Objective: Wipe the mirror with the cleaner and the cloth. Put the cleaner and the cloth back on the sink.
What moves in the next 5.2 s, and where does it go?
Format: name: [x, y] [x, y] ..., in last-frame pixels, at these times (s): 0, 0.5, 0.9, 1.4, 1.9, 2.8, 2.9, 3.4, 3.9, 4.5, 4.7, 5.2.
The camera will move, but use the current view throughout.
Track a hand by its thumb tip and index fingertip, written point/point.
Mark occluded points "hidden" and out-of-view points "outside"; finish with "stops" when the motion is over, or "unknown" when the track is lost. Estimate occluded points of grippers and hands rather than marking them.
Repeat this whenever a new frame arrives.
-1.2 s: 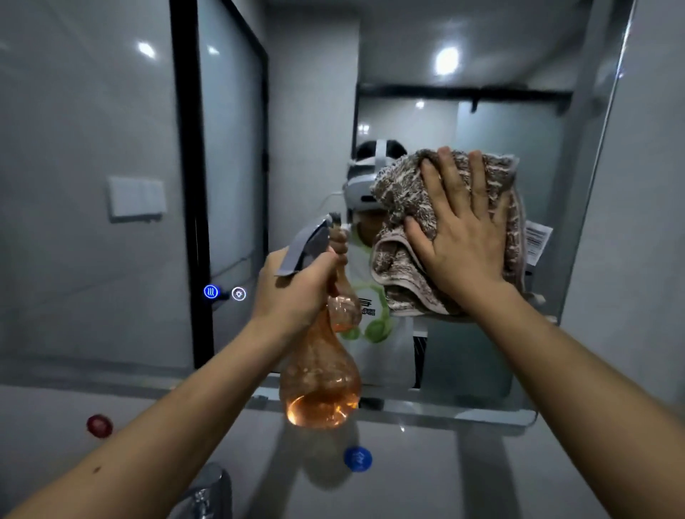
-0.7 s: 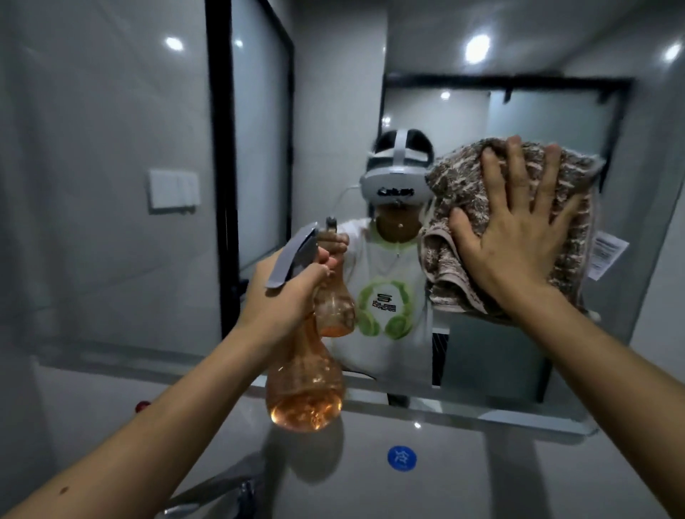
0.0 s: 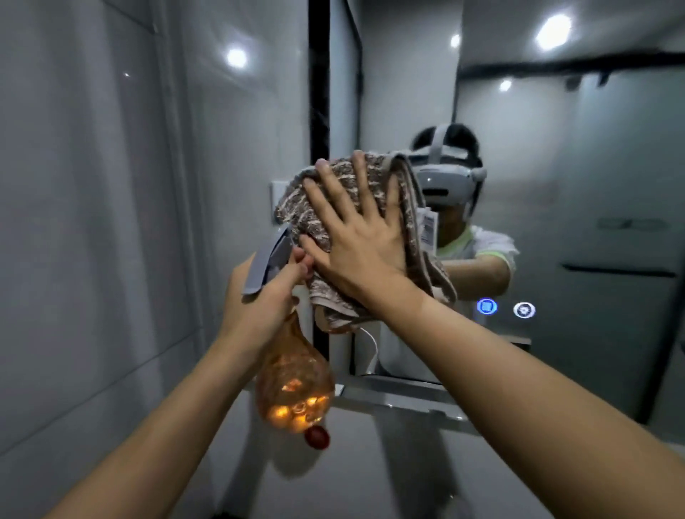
orange spray bottle: [289, 358] [334, 421] outside outside outside [222, 448] [200, 438] [168, 424] [150, 386] [176, 477] [206, 506] outside
brown striped cloth: [359, 238] [413, 272] outside outside outside [328, 369] [296, 363] [256, 344] [244, 256] [302, 371] [370, 396] outside
left hand: [310, 257]/[310, 256] [345, 312]/[349, 303] [662, 414]/[666, 400] outside outside [245, 374]/[251, 372] [220, 366]/[225, 365] [189, 354]/[181, 361] [167, 307]/[156, 322] [205, 390]/[208, 387] [238, 412]/[244, 392] outside
right hand: [306, 233]/[316, 178] [371, 280]/[377, 219] [666, 366]/[679, 297] outside outside [290, 376]/[292, 330] [261, 370]/[261, 324] [219, 350]/[208, 312] [205, 264]/[195, 224] [269, 386]/[255, 351] [335, 401]/[323, 373] outside/[595, 449]

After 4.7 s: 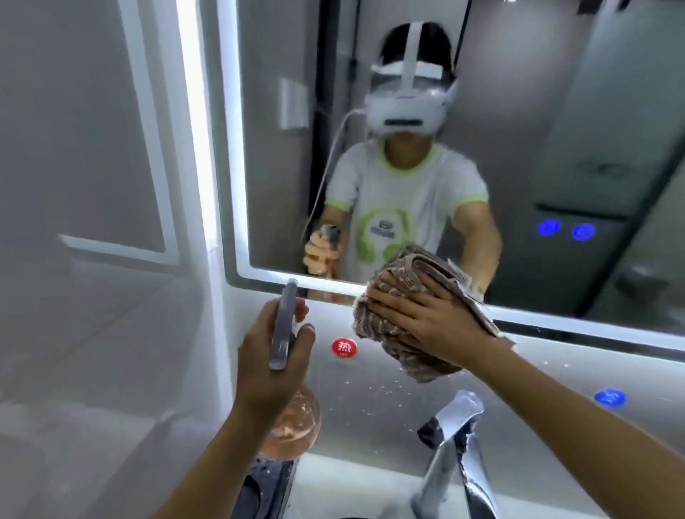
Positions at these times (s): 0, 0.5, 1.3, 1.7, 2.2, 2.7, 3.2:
orange spray bottle: [291, 405] outside hidden hidden hidden hidden outside
brown striped cloth: [422, 311] outside hidden hidden hidden outside outside
left hand: [312, 322]/[308, 304] outside unknown
right hand: [386, 315]/[371, 290] outside/[646, 352] unknown

